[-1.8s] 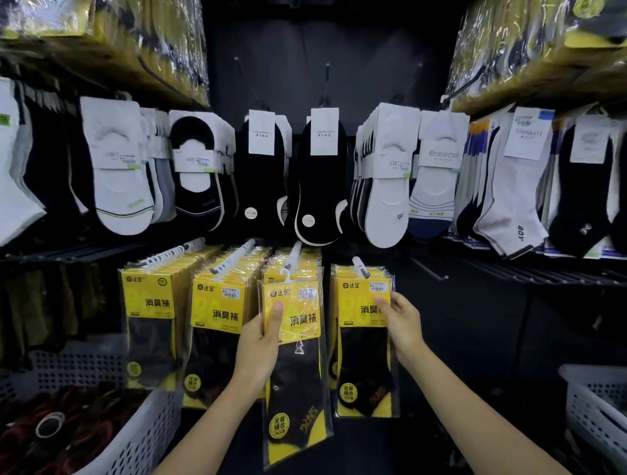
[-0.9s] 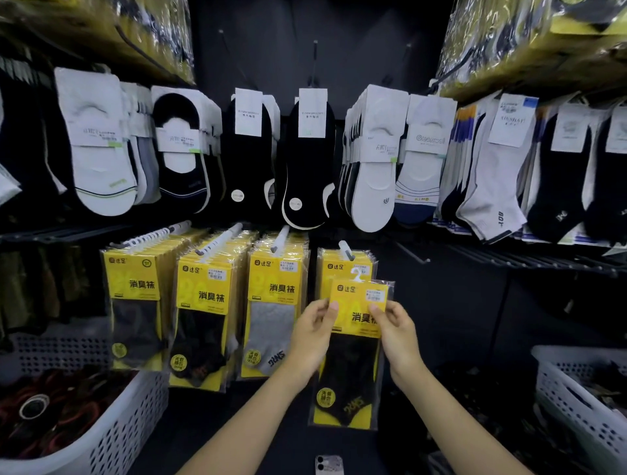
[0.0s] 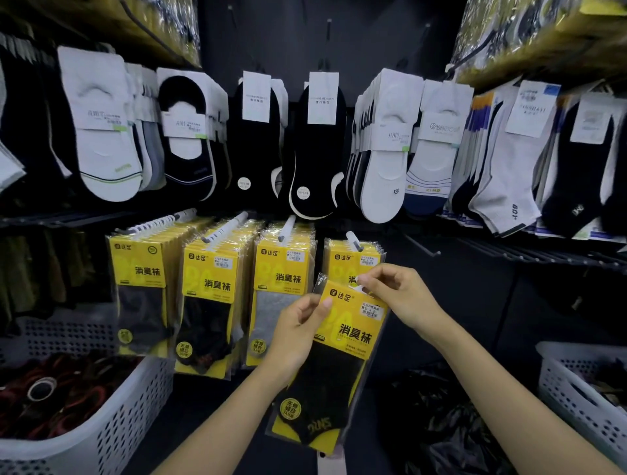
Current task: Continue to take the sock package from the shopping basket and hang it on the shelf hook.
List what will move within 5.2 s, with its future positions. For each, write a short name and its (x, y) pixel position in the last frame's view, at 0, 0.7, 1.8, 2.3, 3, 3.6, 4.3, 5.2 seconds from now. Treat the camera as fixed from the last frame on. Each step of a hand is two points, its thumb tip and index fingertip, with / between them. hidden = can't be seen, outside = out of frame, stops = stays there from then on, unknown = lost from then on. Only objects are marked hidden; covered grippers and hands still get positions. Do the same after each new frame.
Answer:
yellow pack of black socks, olive logo: (328, 364) (354, 319) (338, 281) stops
yellow pack of black socks, red logo: hidden hidden hidden outside outside (298, 460) (331, 388) (364, 325)
yellow pack of black socks, red logo: hidden hidden hidden hidden hidden outside (268, 433) (280, 331)
left hand: (330, 299)/(337, 302) (338, 286)/(327, 268) (328, 390)/(319, 365) outside outside (246, 468)/(249, 445) (311, 352)/(295, 337) (273, 278)/(273, 284)
right hand: (357, 276)/(358, 285) (361, 264)/(360, 260) (351, 385)/(352, 377) outside outside outside/(325, 471) (347, 339)/(344, 331) (371, 281)/(365, 282)

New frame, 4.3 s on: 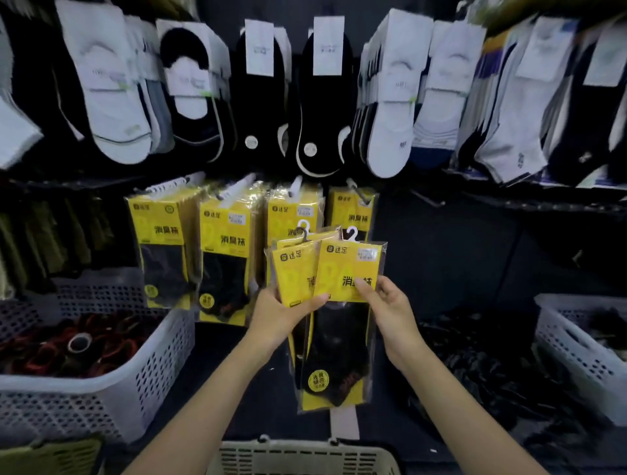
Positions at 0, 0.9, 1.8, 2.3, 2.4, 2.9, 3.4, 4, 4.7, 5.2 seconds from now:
yellow pack of black socks, red logo: (342, 323) (371, 273) (375, 243) hidden hidden hidden hidden hidden hidden hidden
yellow pack of black socks, red logo: (299, 318) (301, 252) (349, 263) (386, 243) (382, 241) (371, 211) (371, 211) hidden hidden hidden
yellow pack of gray socks: hidden hidden (307, 261) (296, 279) (299, 277) (306, 279) (355, 286) (362, 268) (353, 257) (353, 257)
left hand: (324, 293)/(309, 281) (285, 229)/(285, 236) (323, 241)/(324, 246) (277, 230)/(274, 256) (277, 228)/(287, 245) (288, 229)/(299, 240) (346, 243)/(351, 241) (348, 243)/(335, 230) (286, 430)/(285, 419) outside
right hand: (356, 281)/(353, 276) (378, 233)/(372, 234) (358, 249)/(356, 249) (386, 225)/(384, 223) (377, 224)/(375, 224) (386, 245)/(389, 249) (373, 245)/(369, 246) (375, 228)/(375, 230) (354, 432)/(351, 427) outside

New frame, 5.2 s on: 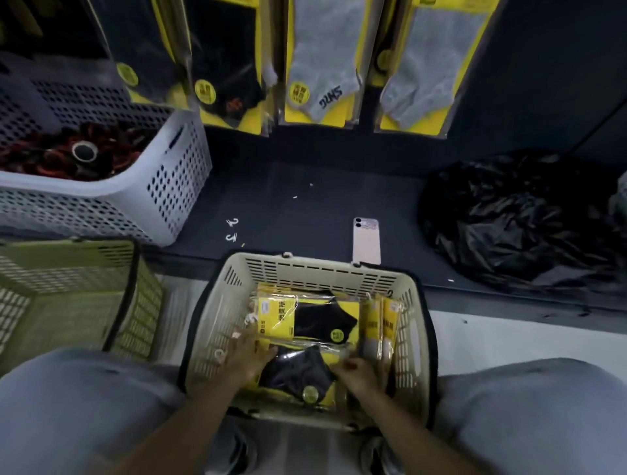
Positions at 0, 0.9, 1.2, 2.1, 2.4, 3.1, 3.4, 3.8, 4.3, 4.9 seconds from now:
yellow pack of dark gray socks: (292, 372) (316, 282) (336, 208) outside outside outside outside outside hidden hidden
yellow pack of black socks, red logo: hidden hidden hidden (363, 63) (327, 22) (339, 37) (378, 80) (468, 70) (441, 45) outside
yellow pack of black socks: hidden hidden hidden (305, 72) (299, 68) (283, 59) (322, 78) (329, 80) (331, 72) (397, 116)
left hand: (275, 345)/(255, 321) (283, 273)/(234, 265) (293, 188)/(307, 190) outside/(343, 7) outside outside outside outside outside outside
right hand: (330, 370)/(334, 373) (356, 271)/(355, 267) (385, 229)/(378, 218) outside outside outside outside/(425, 0) outside outside outside

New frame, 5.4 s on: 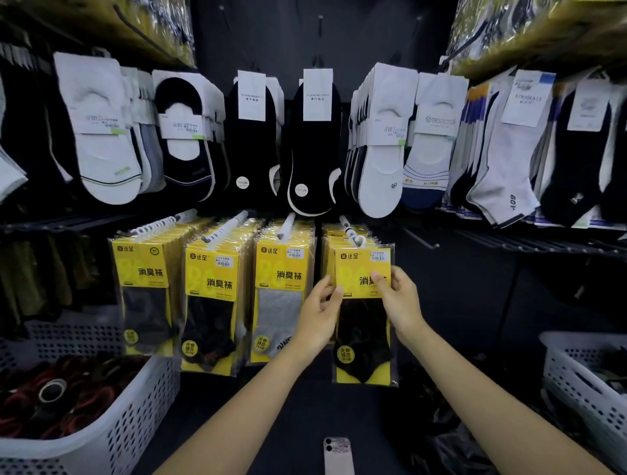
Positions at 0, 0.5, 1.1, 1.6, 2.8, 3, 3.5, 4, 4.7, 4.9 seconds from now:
yellow pack of black socks: (363, 315) (350, 304) (347, 296) (347, 296) (347, 296) (347, 296) (347, 296) (347, 296) hidden hidden
yellow pack of black socks: hidden hidden outside outside (281, 449) (287, 456) (338, 435) (371, 327) (348, 283) (348, 269)
yellow pack of dark gray socks: hidden hidden hidden hidden hidden (269, 439) (293, 414) (281, 342) (292, 333) (296, 338)
left hand: (341, 287)/(331, 272) (339, 284)/(323, 269) outside outside (242, 424)/(238, 409) (276, 392)/(270, 377) (298, 335)/(308, 328) (262, 272)/(272, 273) (278, 266)/(286, 265) (285, 271)/(291, 266)
right hand: (373, 271)/(371, 266) (366, 269)/(372, 277) outside outside (344, 447)/(352, 424) (341, 404)/(343, 381) (353, 350)/(346, 341) (389, 281)/(382, 278) (366, 261)/(376, 271) (359, 270)/(362, 273)

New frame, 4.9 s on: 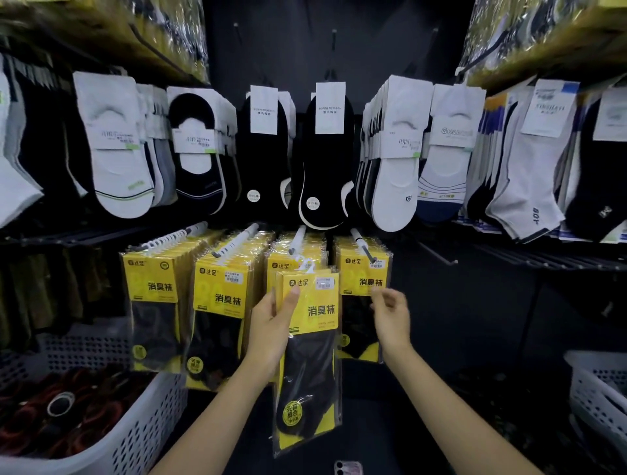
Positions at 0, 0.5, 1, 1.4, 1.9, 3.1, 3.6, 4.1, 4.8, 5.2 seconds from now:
yellow pack of dark gray socks: (308, 359) (349, 374) (382, 330) (361, 316) (371, 289) hidden hidden hidden hidden hidden
yellow pack of white socks: hidden (309, 364) (307, 345) (309, 349) (341, 364) (363, 318) (360, 311) stops
yellow pack of white socks, green logo: hidden hidden hidden hidden hidden hidden hidden outside outside (298, 469)
left hand: (297, 287)/(303, 282) (312, 289)/(323, 289) (293, 271)/(302, 295) (300, 277)/(315, 283) (332, 289)/(346, 289) (351, 296)/(336, 275) outside/(280, 462) outside outside (266, 448)/(272, 438)
right hand: (372, 287)/(375, 289) (382, 299)/(374, 300) (390, 267)/(386, 266) (382, 268)/(393, 270) (365, 291)/(359, 291) (378, 271)/(388, 276) (346, 474)/(362, 446) outside outside outside

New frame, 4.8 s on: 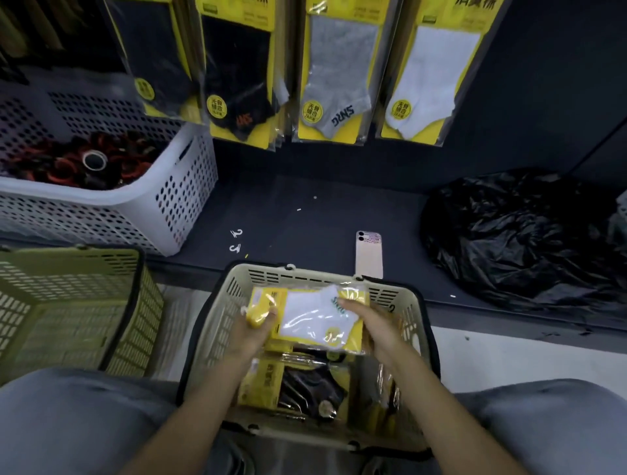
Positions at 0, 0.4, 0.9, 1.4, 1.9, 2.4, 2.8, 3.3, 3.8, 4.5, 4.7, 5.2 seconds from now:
yellow pack of white socks, green logo: (307, 317) (339, 212) (415, 154) (475, 113) (445, 70) (477, 45) (477, 45) (477, 45) hidden hidden hidden hidden
yellow pack of gray socks: hidden hidden (352, 126) (330, 91) (319, 64) (362, 88) (396, 92) (362, 67) (384, 78) (485, 75) (467, 76) (453, 56)
left hand: (277, 311)/(248, 313) (306, 190)/(311, 184) (432, 86)/(414, 61) outside/(364, 25) outside outside outside/(398, 28) outside outside outside outside (440, 34)/(411, 7)
right hand: (335, 305)/(334, 304) (400, 229)/(385, 226) (468, 61)/(472, 51) (556, 6)/(535, 20) outside outside/(475, 15) (531, 14)/(515, 24) outside (506, 11)/(515, 28) outside outside (495, 24)/(513, 33)

